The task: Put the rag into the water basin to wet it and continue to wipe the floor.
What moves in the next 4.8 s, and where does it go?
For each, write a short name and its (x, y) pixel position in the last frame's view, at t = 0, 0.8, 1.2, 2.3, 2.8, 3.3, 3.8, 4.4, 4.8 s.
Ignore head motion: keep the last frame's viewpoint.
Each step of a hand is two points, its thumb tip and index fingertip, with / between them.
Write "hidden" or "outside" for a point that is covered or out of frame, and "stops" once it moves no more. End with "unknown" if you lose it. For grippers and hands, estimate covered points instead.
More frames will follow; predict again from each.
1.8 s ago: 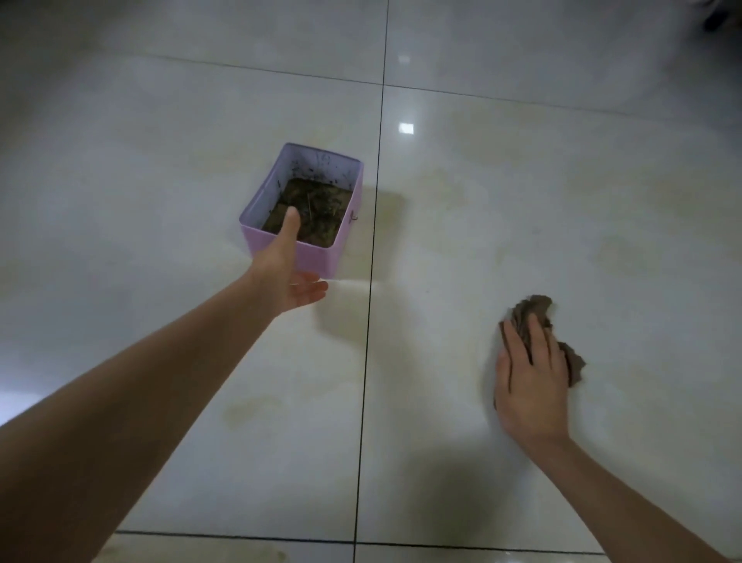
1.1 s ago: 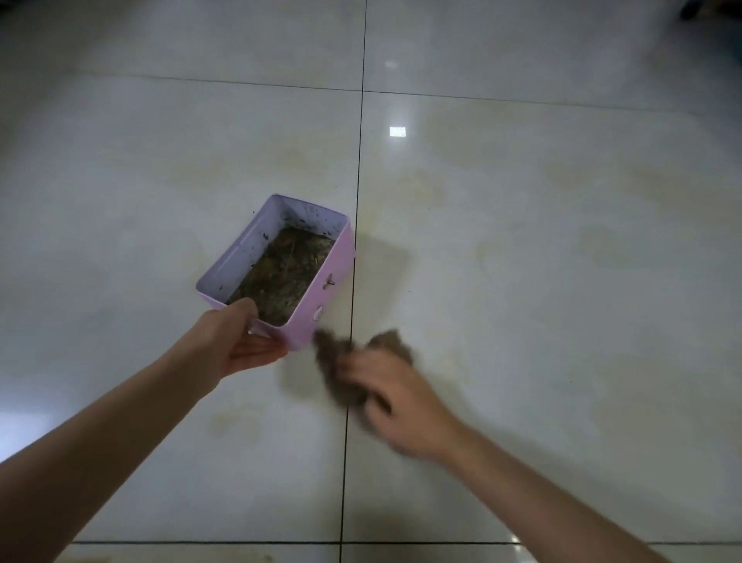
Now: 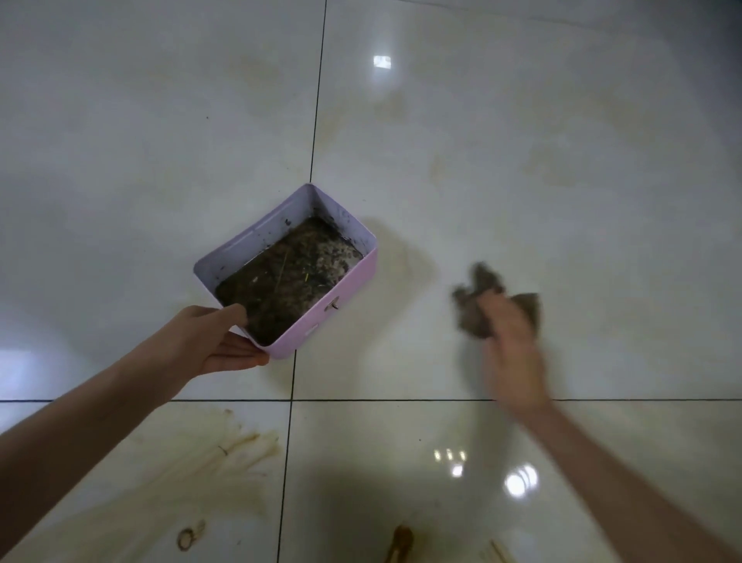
pink rectangular tin with dirt: (289, 273) (364, 330) (365, 343) stops
brown rag: (493, 305) (413, 454) (505, 517) outside outside hidden outside outside outside
left hand: (250, 323)/(261, 337) (303, 347)/(307, 365) (298, 401)/(303, 367) outside outside unknown
right hand: (492, 331)/(482, 299) (406, 506)/(397, 439) (507, 489)/(477, 441) outside outside unknown

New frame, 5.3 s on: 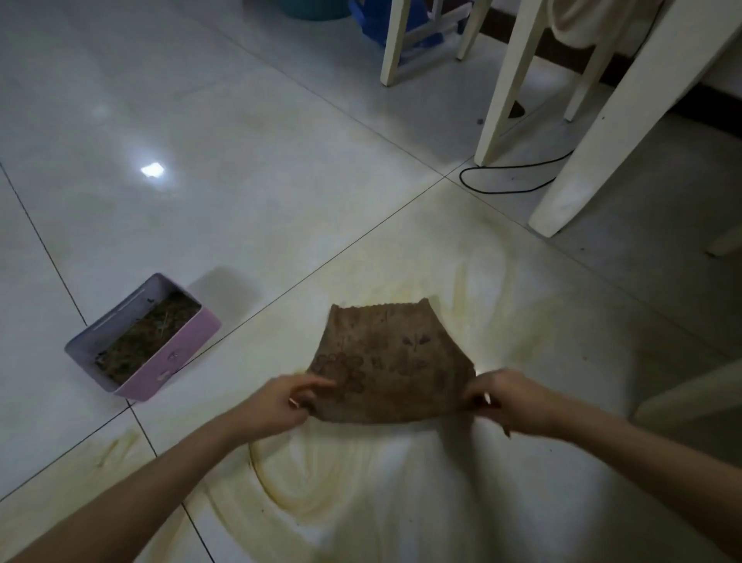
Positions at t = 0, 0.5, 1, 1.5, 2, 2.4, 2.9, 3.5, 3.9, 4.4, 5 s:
brown rag: (390, 364) (394, 392) (396, 375) (395, 268) (395, 383) (383, 380) (340, 379) (453, 282) (493, 228) (463, 230) (429, 206)
left hand: (304, 410)/(336, 385) (334, 372)/(308, 384) (315, 346)/(305, 337) (294, 284)/(302, 268) (301, 400)/(307, 394) (331, 393)/(344, 376) (257, 377)/(273, 365) (337, 314)/(321, 292) (403, 304)/(344, 268) (410, 306)/(348, 264) (411, 304)/(345, 266)
right hand: (472, 407)/(469, 410) (453, 379)/(474, 375) (463, 349)/(472, 334) (492, 281)/(489, 266) (473, 387)/(491, 391) (433, 367)/(435, 366) (302, 406)/(314, 350) (445, 263)/(442, 275) (478, 224)/(493, 208) (457, 236)/(450, 222) (425, 216)/(416, 202)

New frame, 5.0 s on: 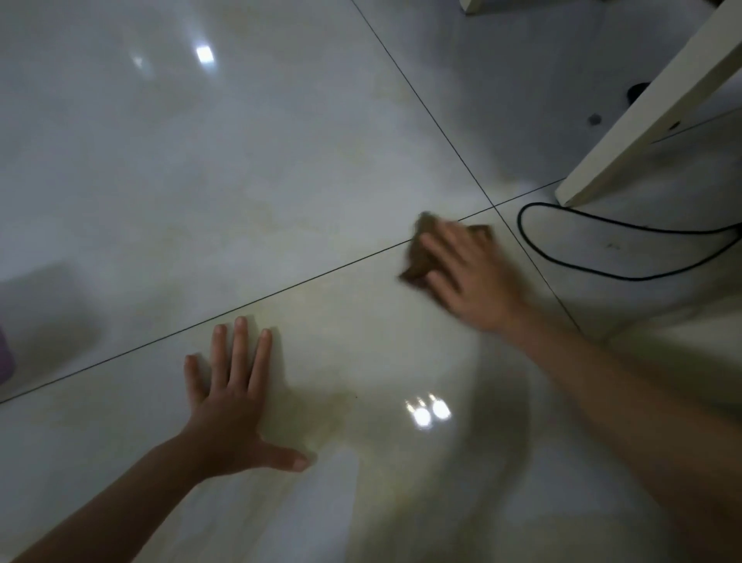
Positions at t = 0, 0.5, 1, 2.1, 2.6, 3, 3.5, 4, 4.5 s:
brown rag: (443, 255) (338, 341) (124, 487) outside outside (8, 485) outside outside (21, 480)
left hand: (317, 467)/(256, 328) (231, 486)/(187, 340) outside outside outside outside outside outside outside
right hand: (430, 272)/(427, 238) (330, 361)/(330, 321) (106, 524)/(108, 465) outside outside outside outside outside outside/(30, 454)

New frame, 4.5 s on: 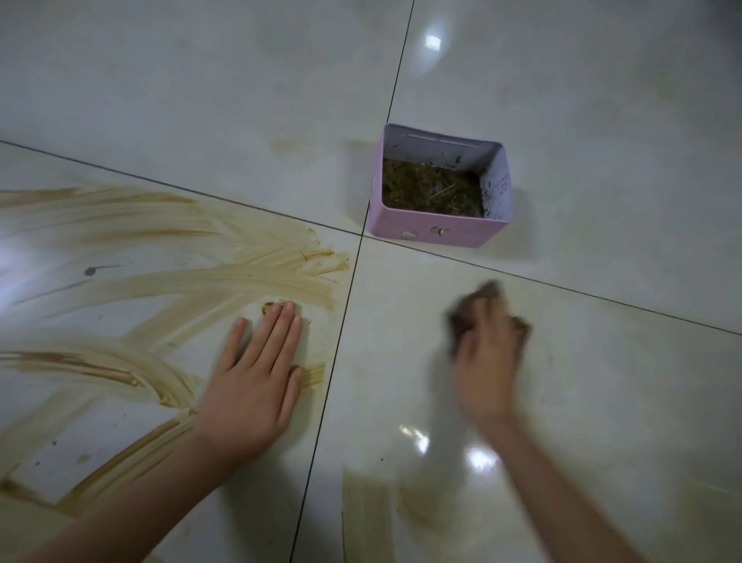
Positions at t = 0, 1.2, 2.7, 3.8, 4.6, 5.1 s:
brown rag: (487, 325) (539, 373) (410, 344) (481, 389) (512, 462) (605, 393)
left hand: (297, 366)/(290, 317) (296, 364)/(289, 315) (272, 443)/(278, 391) (277, 446)/(276, 394) (387, 438)/(382, 390) (398, 393)/(401, 370)
right hand: (476, 336)/(480, 310) (524, 390)/(521, 357) (405, 365)/(398, 326) (473, 407)/(469, 374) (486, 473)/(510, 435) (578, 384)/(603, 369)

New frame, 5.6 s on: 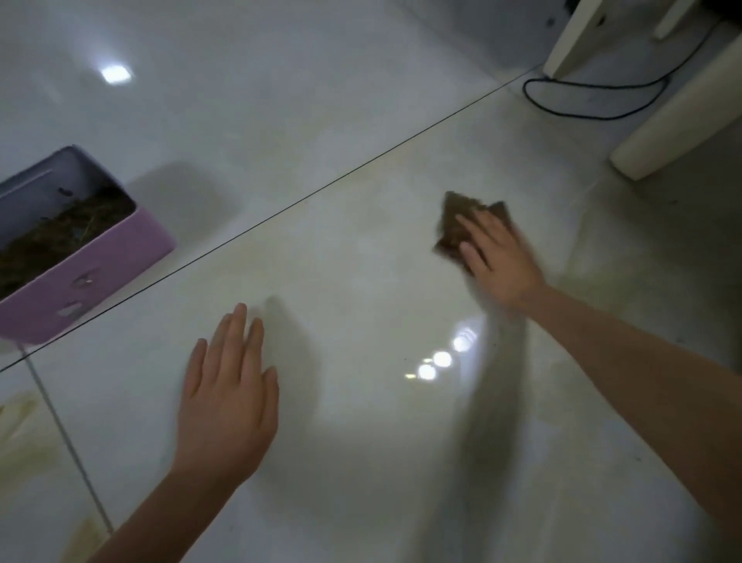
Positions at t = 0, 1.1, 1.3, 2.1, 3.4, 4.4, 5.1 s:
brown rag: (472, 230) (479, 254) (589, 175) (556, 272) (458, 410) (325, 285) (182, 498)
left hand: (267, 369)/(250, 331) (436, 250)/(420, 219) (434, 251)/(417, 218) (433, 248)/(418, 217) (392, 394)/(361, 350) outside/(127, 523) outside
right hand: (465, 241)/(463, 216) (493, 271)/(476, 252) (588, 186)/(585, 167) (554, 290)/(540, 263) (481, 434)/(454, 399) (296, 300)/(307, 263) (179, 537)/(154, 503)

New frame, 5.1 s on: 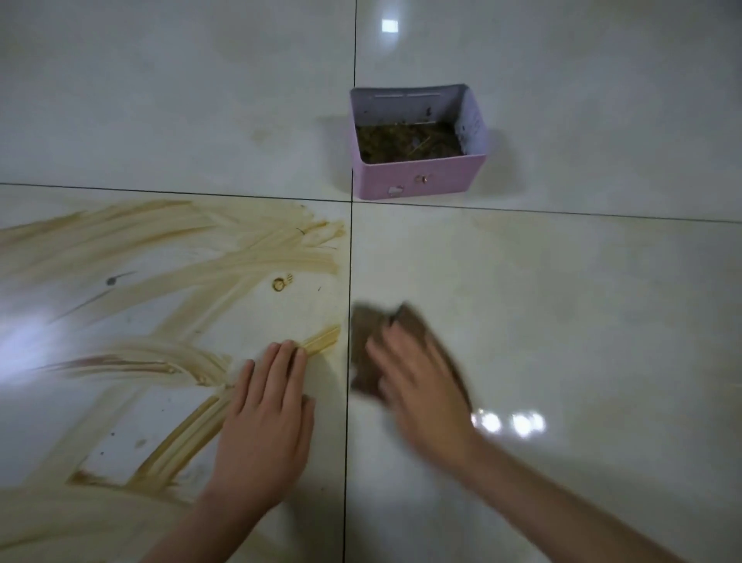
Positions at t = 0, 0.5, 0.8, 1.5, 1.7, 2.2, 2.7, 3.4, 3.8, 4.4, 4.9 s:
brown rag: (394, 354) (564, 284) (400, 502) (478, 545) (626, 557) (541, 539) (716, 535) outside outside outside outside
left hand: (307, 397)/(291, 361) (325, 443)/(314, 400) (308, 443)/(320, 404) (502, 425)/(500, 384) (503, 435)/(507, 386) (560, 461)/(537, 412) (697, 466)/(679, 409) (722, 466)/(723, 419) (723, 464)/(725, 417) (720, 462)/(732, 417) (724, 462)/(733, 418)
right hand: (382, 375)/(374, 343) (546, 290)/(562, 266) (419, 547)/(388, 499) outside/(462, 541) outside/(625, 552) outside/(530, 527) (687, 556)/(702, 519) outside outside outside outside

